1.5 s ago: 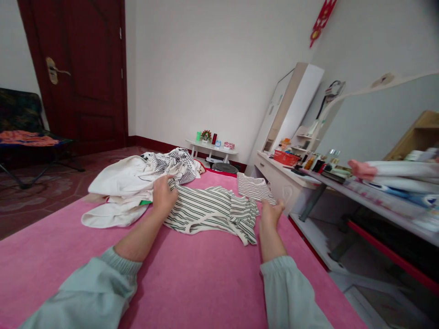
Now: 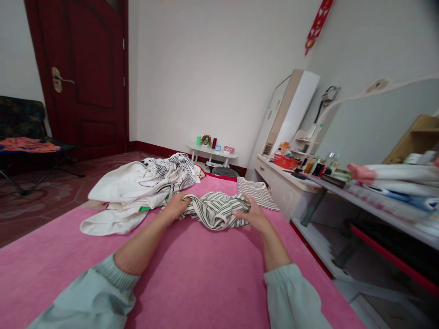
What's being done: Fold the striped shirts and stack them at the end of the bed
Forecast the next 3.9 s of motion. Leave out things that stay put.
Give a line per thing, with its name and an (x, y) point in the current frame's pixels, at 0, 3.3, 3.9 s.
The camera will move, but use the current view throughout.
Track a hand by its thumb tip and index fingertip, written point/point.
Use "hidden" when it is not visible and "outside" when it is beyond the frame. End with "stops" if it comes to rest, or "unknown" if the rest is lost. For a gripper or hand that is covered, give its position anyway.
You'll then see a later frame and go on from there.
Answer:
green and white striped T-shirt: (215, 209) (204, 208) (214, 210)
left hand: (191, 199)/(193, 203) (180, 185)/(179, 183) (172, 181)/(173, 178)
right hand: (237, 213)/(244, 194) (218, 237)/(212, 232) (273, 225)/(264, 226)

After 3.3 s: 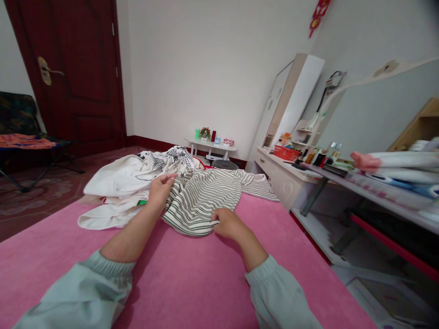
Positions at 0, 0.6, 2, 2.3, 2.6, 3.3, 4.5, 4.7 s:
green and white striped T-shirt: (203, 201) (214, 202) (223, 223) (220, 221) (222, 217) (204, 217) (215, 230) (215, 228)
left hand: (178, 178)/(178, 176) (169, 174)/(170, 171) (213, 203)/(210, 195) (213, 202)/(211, 195) (213, 202)/(211, 194) (195, 183)/(194, 174) (206, 205)/(222, 202) (205, 196)/(214, 191)
right hand: (218, 228)/(212, 224) (273, 216)/(264, 217) (257, 191)/(261, 187) (248, 185)/(254, 183) unknown

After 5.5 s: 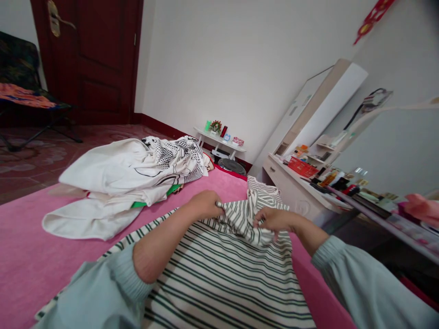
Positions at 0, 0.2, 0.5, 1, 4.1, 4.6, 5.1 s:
green and white striped T-shirt: (219, 258) (222, 239) (213, 240) (225, 235) (227, 270) (238, 275) (229, 280)
left hand: (221, 206)/(221, 207) (198, 167)/(193, 157) (213, 188)/(216, 181) (214, 210)/(215, 200) (123, 303)/(138, 281) (134, 286)/(136, 243) (137, 279)/(138, 262)
right hand: (256, 226)/(252, 222) (247, 176)/(248, 169) (215, 210)/(217, 198) (264, 196)/(260, 193) outside outside outside

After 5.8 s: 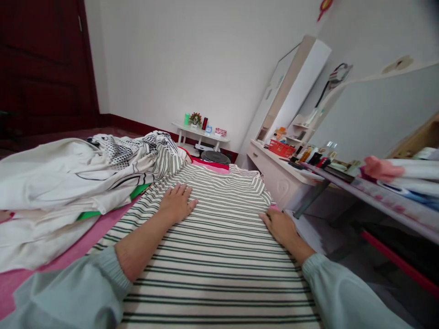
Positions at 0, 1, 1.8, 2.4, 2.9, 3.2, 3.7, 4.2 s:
green and white striped T-shirt: (213, 233) (208, 224) (200, 229) (202, 229) (211, 227) (215, 229) (211, 227) (200, 237)
right hand: (262, 214)/(266, 215) (233, 183)/(235, 180) (207, 171)/(213, 163) (202, 169)/(205, 162) (260, 193)/(268, 193) (262, 191)/(267, 190) (254, 189)/(254, 189) (212, 212)/(215, 198)

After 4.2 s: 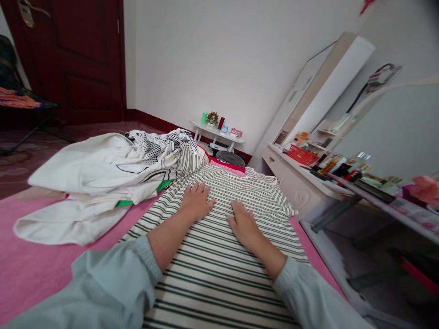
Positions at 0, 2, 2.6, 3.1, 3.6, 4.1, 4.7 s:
green and white striped T-shirt: (216, 238) (220, 251) (218, 261) (231, 255) (231, 238) (233, 231) (233, 225)
left hand: (214, 199)/(209, 188) (232, 191)/(230, 176) (133, 303)/(118, 293) outside (222, 211)/(227, 200) (219, 211)/(217, 198) (220, 210)/(217, 197)
right hand: (230, 215)/(232, 201) (228, 216)/(232, 202) (220, 196)/(221, 190) (236, 193)/(237, 190) (234, 193)/(235, 190) (245, 185)/(245, 180) (237, 173)/(239, 172)

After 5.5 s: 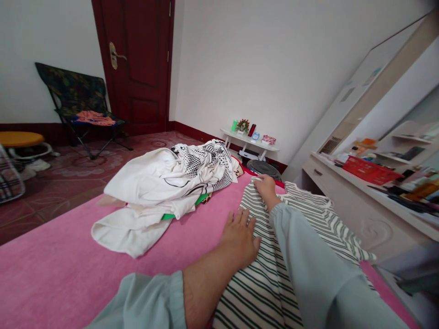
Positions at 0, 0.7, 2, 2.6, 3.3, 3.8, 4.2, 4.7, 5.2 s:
green and white striped T-shirt: (268, 251) (280, 261) (273, 314) (273, 314) outside outside outside outside outside
left hand: (263, 237)/(256, 218) (261, 238)/(256, 219) (265, 253)/(256, 226) outside/(265, 324) (275, 233)/(271, 228) (280, 280)/(274, 269) unknown

